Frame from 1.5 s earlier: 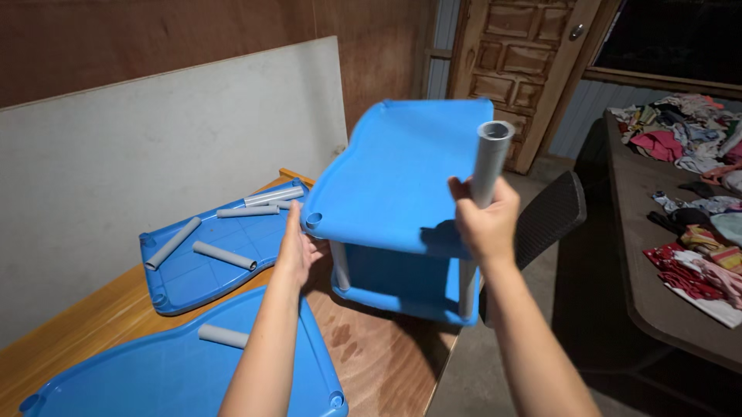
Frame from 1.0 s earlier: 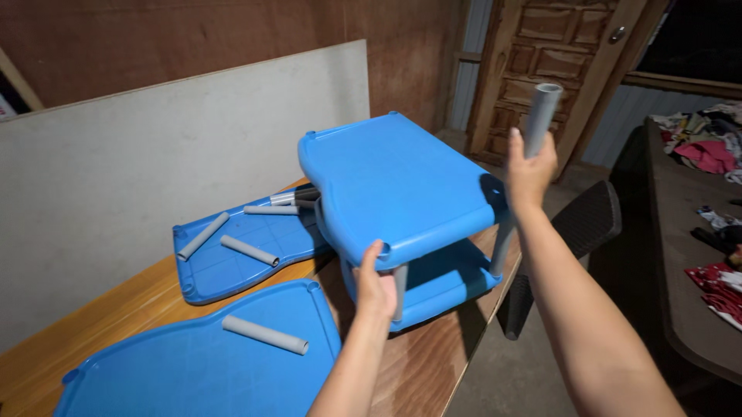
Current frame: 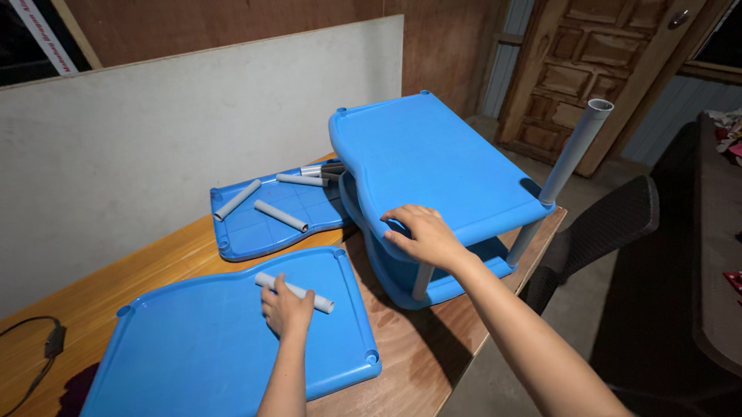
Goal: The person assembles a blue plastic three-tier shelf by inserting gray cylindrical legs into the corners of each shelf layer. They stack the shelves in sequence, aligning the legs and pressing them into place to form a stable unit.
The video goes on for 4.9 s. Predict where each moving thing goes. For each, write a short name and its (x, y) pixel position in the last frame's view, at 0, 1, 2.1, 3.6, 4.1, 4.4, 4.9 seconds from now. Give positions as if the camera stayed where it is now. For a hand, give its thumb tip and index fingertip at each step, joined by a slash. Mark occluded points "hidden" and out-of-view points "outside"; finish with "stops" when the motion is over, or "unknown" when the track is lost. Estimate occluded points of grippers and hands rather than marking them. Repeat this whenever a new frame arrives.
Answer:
gray cylindrical leg: (294, 293) (366, 214) (449, 170) (423, 178) (426, 175) (426, 169) (424, 180)
left hand: (312, 291)/(278, 272) (380, 247)/(378, 216) (419, 261)/(412, 245) (445, 168)/(427, 136) (431, 168)/(424, 175) (447, 156)/(435, 164) (437, 172)/(428, 184)
right hand: (388, 235)/(385, 218) (391, 198)/(383, 178) (433, 171)/(438, 166) (438, 189)/(419, 184) (438, 189)/(421, 195) (427, 195)/(416, 198) (425, 198)/(415, 202)

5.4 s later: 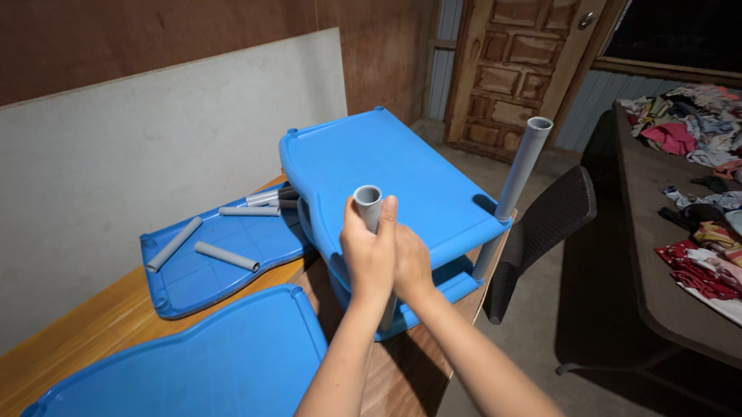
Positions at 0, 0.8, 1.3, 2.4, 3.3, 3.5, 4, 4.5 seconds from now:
blue plastic shelf unit: (388, 211) (388, 211) (388, 211) (392, 220) (377, 220) (378, 221) (399, 200) (417, 196)
gray cylindrical leg: (370, 226) (368, 243) (373, 242) (534, 121) stops
left hand: (394, 197)/(379, 204) (394, 226)/(385, 230) (399, 216)/(388, 234) (348, 243)/(358, 238) (381, 248)/(394, 237) (328, 238)/(341, 228) (304, 232)/(312, 230) (399, 236)/(391, 223)
right hand: (374, 243)/(379, 236) (382, 258)/(383, 258) (389, 252)/(389, 260) (408, 297)/(419, 269) (454, 273)/(444, 263) (442, 261)/(431, 250) (468, 238)/(464, 224) (451, 209)/(460, 196)

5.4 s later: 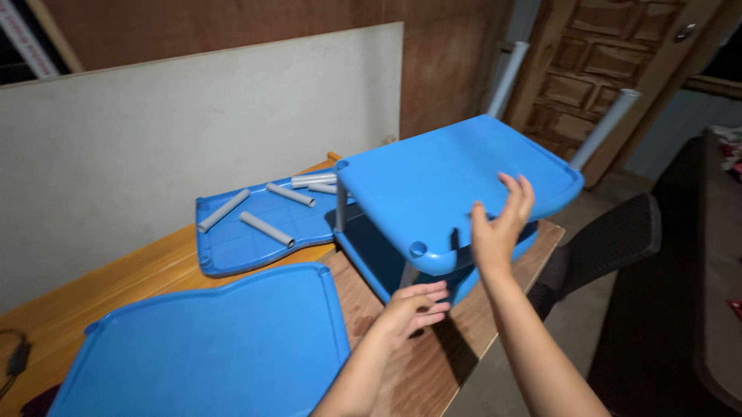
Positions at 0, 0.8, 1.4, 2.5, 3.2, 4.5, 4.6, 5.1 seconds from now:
gray cylindrical leg: (267, 228) (262, 225) (268, 215) (464, 234) (529, 307) (477, 211) (472, 207) (453, 201)
left hand: (431, 300)/(442, 287) (295, 247)/(289, 237) (277, 232)/(278, 230) (394, 252)/(402, 233) (429, 268)/(441, 262) (421, 248)/(424, 242) (419, 248)/(422, 241) (416, 254)/(419, 239)
right hand: (480, 206)/(503, 180) (317, 255)/(316, 236) (328, 258)/(326, 247) (477, 224)/(470, 207) (523, 317)/(538, 311) (480, 191)/(481, 197) (472, 189)/(475, 193) (445, 192)/(454, 189)

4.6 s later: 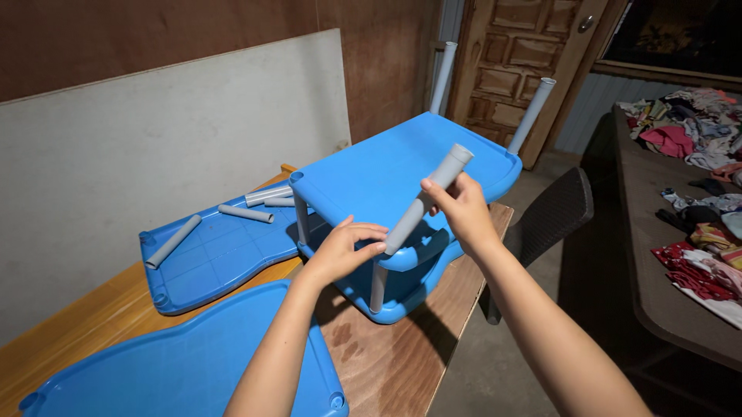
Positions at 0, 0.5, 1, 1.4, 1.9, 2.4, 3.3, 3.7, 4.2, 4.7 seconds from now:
blue plastic shelf unit: (400, 203) (400, 203) (400, 203) (400, 203) (400, 203) (400, 203) (400, 203) (400, 203) (397, 207) (650, 175)
gray cylindrical leg: (427, 200) (408, 196) (397, 199) (400, 189) (389, 205) (395, 207) (383, 196) (387, 199) hidden hidden
left hand: (383, 248)/(386, 240) (381, 254)/(383, 239) (378, 262)/(385, 235) (427, 180)/(402, 141) (415, 166)/(402, 177) (431, 165)/(411, 185) (380, 263)/(371, 231) (378, 260)/(368, 224) (376, 217)/(367, 203) (410, 255)/(419, 257)
right hand: (425, 183)/(429, 187) (400, 189)/(409, 185) (385, 204)/(398, 191) (414, 211)/(406, 202) (410, 234)/(409, 236) (415, 236)/(417, 242) (357, 194)/(374, 210) (372, 199)/(378, 207) (461, 207)/(460, 199) (680, 222)/(706, 178)

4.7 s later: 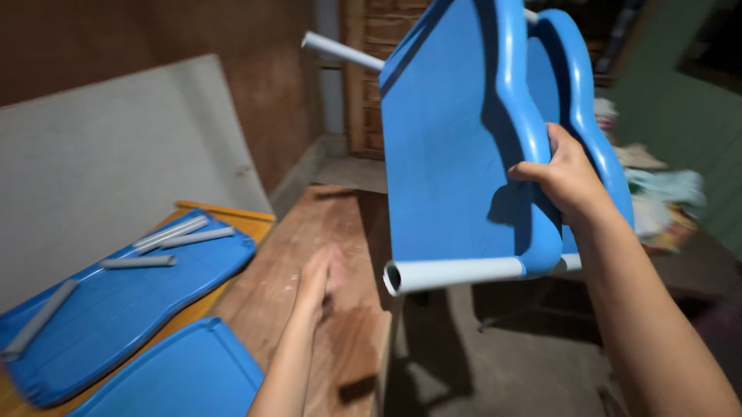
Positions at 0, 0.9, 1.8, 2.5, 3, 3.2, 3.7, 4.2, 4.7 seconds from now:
blue plastic shelf unit: (493, 145) (682, 305) (694, 343) (519, 215) (327, 199) (314, 201) (308, 195) stops
left hand: (334, 256)/(344, 256) (600, 408)/(629, 384) (558, 341)/(525, 313) (436, 234)/(425, 215) (326, 208)/(303, 198) (322, 212)/(298, 201) (310, 216)/(305, 221) (206, 279)/(211, 277) (207, 270)/(188, 265)
right hand: (515, 172)/(523, 140) outside outside outside/(735, 215) (407, 216)/(430, 191) (394, 213)/(410, 190) (324, 200)/(324, 176) (233, 241)/(223, 215) (222, 248)/(219, 233)

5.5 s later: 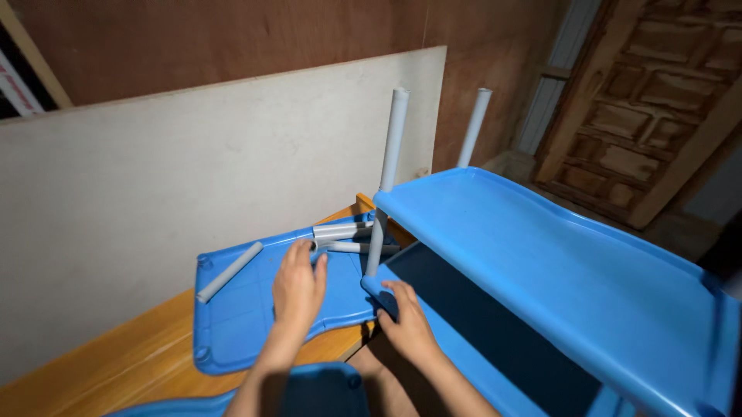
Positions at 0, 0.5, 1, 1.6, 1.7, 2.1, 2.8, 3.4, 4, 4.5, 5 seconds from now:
gray cylindrical leg: (313, 253) (603, 295) outside outside (721, 364) outside outside outside outside (734, 377) outside
left hand: (323, 257)/(309, 242) (601, 302)/(601, 239) (615, 347)/(640, 341) (604, 356)/(625, 350) (631, 326)/(645, 315) outside outside outside outside/(606, 374) outside/(614, 387) outside/(609, 383)
right hand: (381, 313)/(385, 283) (548, 321)/(554, 286) outside (686, 375)/(686, 339) (666, 380)/(675, 326) (689, 399)/(639, 357) (659, 389)/(631, 329) (639, 390)/(618, 346) (726, 366)/(633, 299) (673, 314)/(681, 348) (697, 355)/(709, 372)

